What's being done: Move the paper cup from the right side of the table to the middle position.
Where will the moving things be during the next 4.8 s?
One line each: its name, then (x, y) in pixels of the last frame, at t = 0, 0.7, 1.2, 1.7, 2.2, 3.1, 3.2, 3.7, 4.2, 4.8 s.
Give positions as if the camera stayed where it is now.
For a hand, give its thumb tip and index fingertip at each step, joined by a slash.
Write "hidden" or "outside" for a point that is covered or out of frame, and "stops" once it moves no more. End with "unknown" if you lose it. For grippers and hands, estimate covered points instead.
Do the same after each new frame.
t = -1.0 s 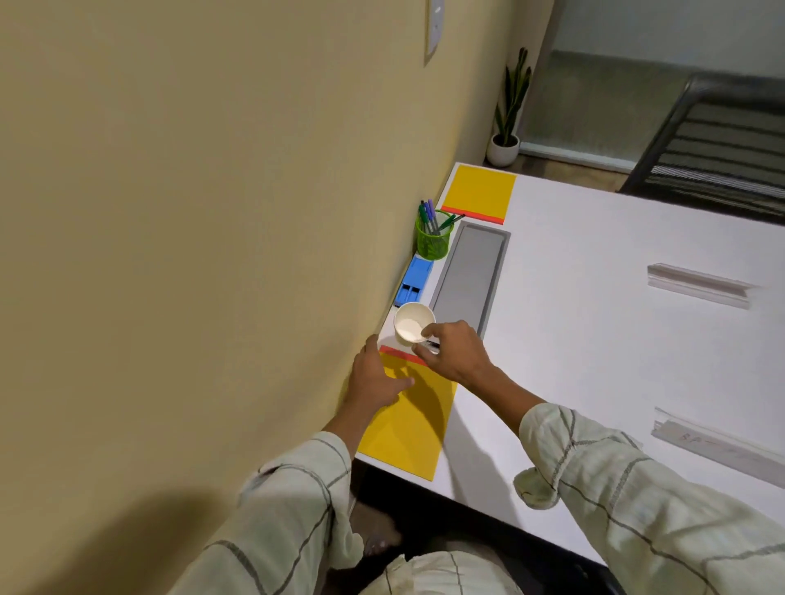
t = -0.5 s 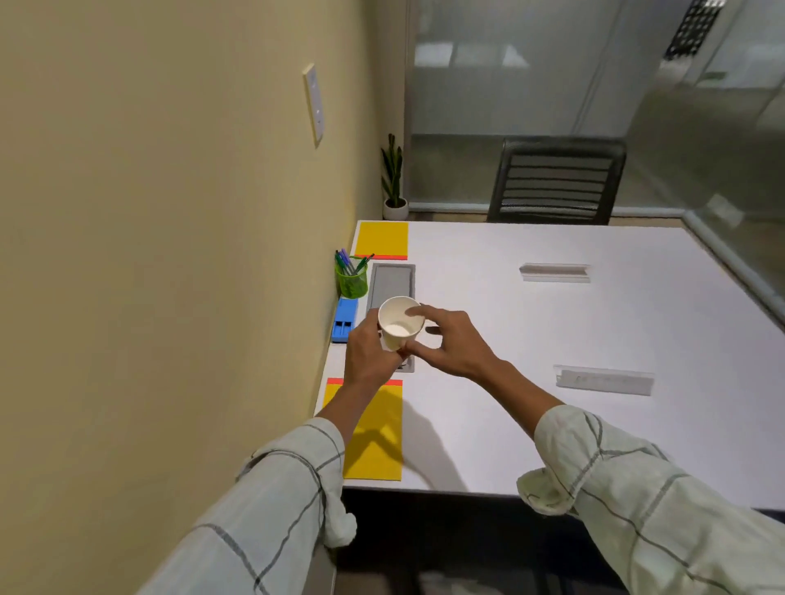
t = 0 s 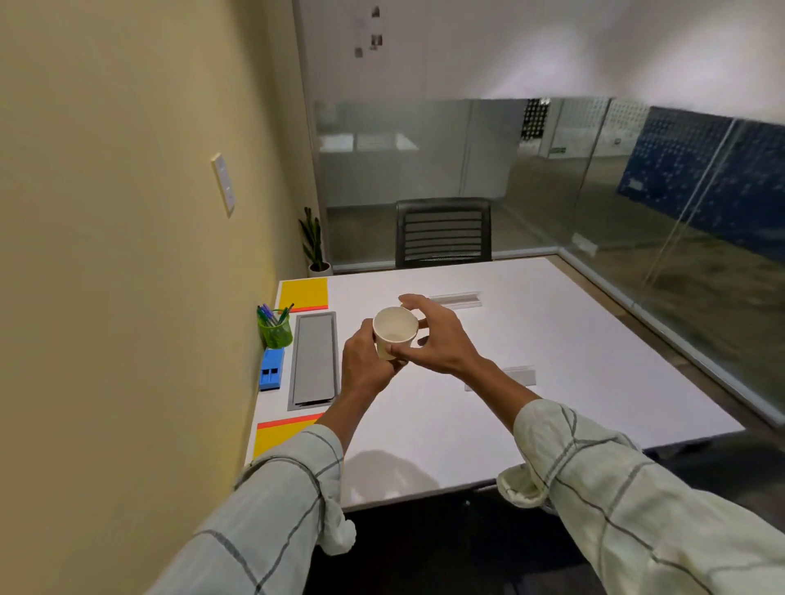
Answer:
white paper cup: (395, 328) (653, 380) (782, 375) outside (658, 307) (584, 379) (583, 381) stops
white paper cup: (390, 347) (647, 405) (754, 392) (713, 332) (621, 319) (572, 362) (568, 363) (561, 368) (584, 347) (663, 310)
left hand: (413, 357)/(385, 330) (679, 423)/(637, 378) outside/(751, 362) (734, 351)/(700, 330) (640, 332)/(611, 321) (592, 370)/(566, 368) (588, 371)/(562, 370) (582, 377)/(556, 375) (604, 357)/(578, 352) (687, 320)/(657, 313)
right hand: (389, 347)/(402, 299) (662, 412)/(673, 347) (774, 399)/outside outside (669, 317)/(661, 294) (597, 386)/(577, 363) (595, 388)/(576, 366) (595, 394)/(575, 365) (615, 376)/(590, 339) (671, 333)/(661, 303)

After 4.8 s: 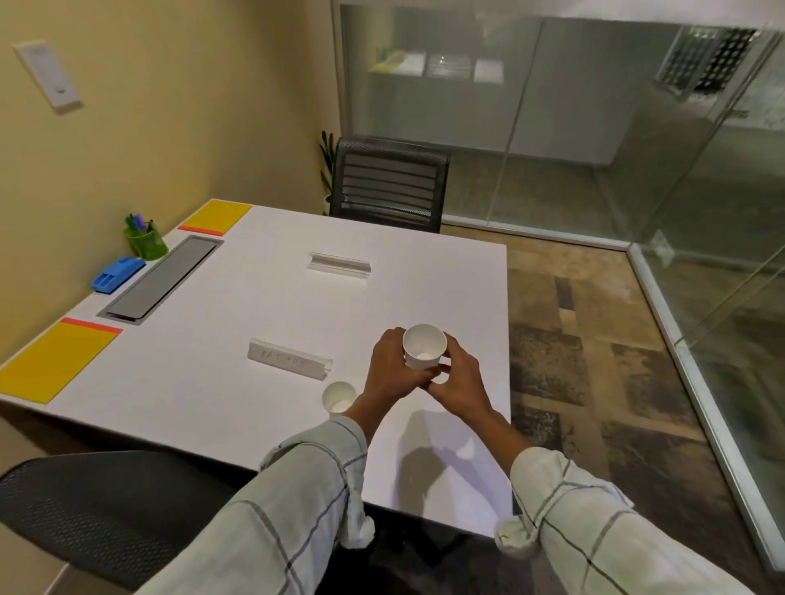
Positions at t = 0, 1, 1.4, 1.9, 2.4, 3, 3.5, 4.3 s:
white paper cup: (423, 347) (637, 315) (623, 249) (589, 193) (550, 143) (500, 106) (440, 99) (338, 108)
left hand: (438, 372)/(415, 349) (655, 330)/(630, 301) (635, 261)/(613, 245) (599, 194)/(580, 188) (558, 149)/(544, 142) (506, 110)/(494, 108) (448, 99)/(434, 100) (347, 108)/(335, 112)
right hand: (416, 380)/(430, 337) (623, 336)/(635, 307) (615, 270)/(626, 248) (584, 206)/(590, 188) (548, 156)/(550, 141) (501, 115)/(501, 107) (444, 107)/(435, 99) (349, 116)/(333, 108)

